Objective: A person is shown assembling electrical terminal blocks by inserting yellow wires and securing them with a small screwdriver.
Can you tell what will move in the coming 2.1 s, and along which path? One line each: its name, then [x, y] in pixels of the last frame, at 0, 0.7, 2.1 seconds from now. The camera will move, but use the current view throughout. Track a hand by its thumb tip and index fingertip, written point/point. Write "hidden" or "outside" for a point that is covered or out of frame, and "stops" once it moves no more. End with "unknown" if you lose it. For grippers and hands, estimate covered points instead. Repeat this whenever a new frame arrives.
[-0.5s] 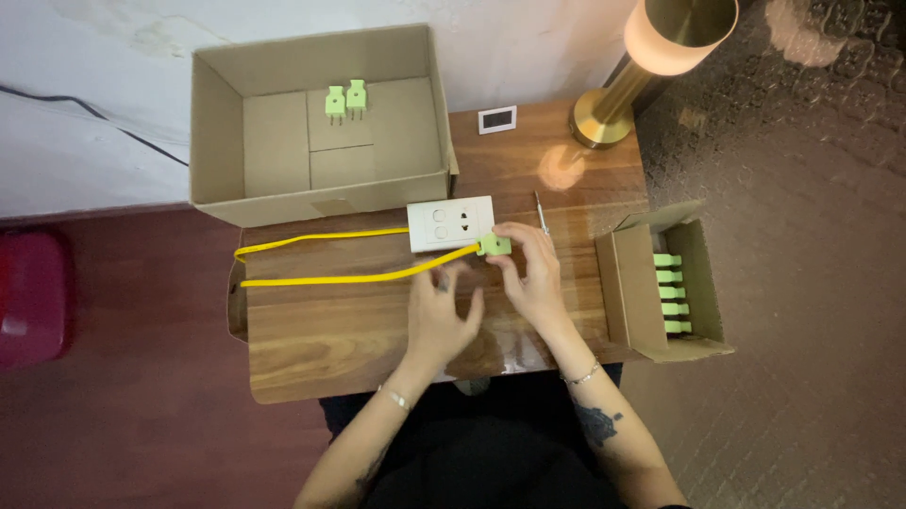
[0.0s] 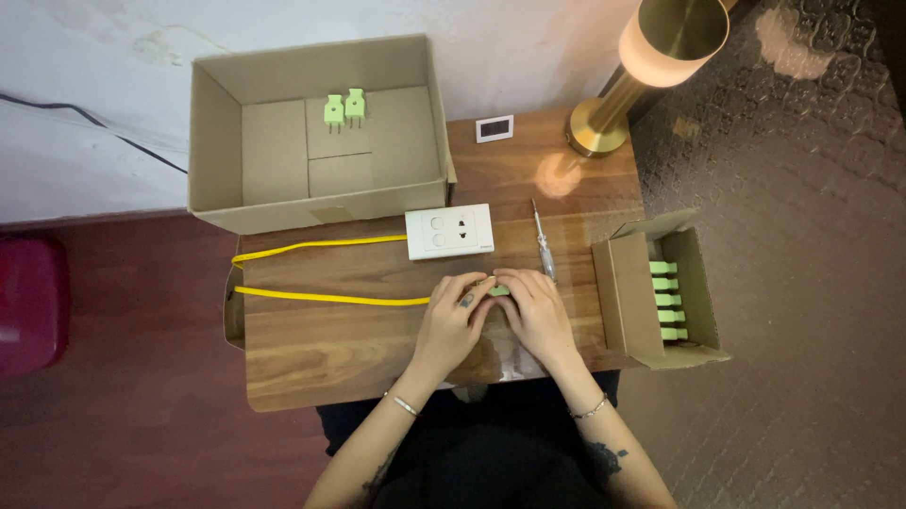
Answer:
small clear-handled screwdriver: [544, 243] [544, 238] [518, 250]
right hand: [492, 297]/[495, 283] [536, 258]/[556, 259] [505, 262]/[518, 263]

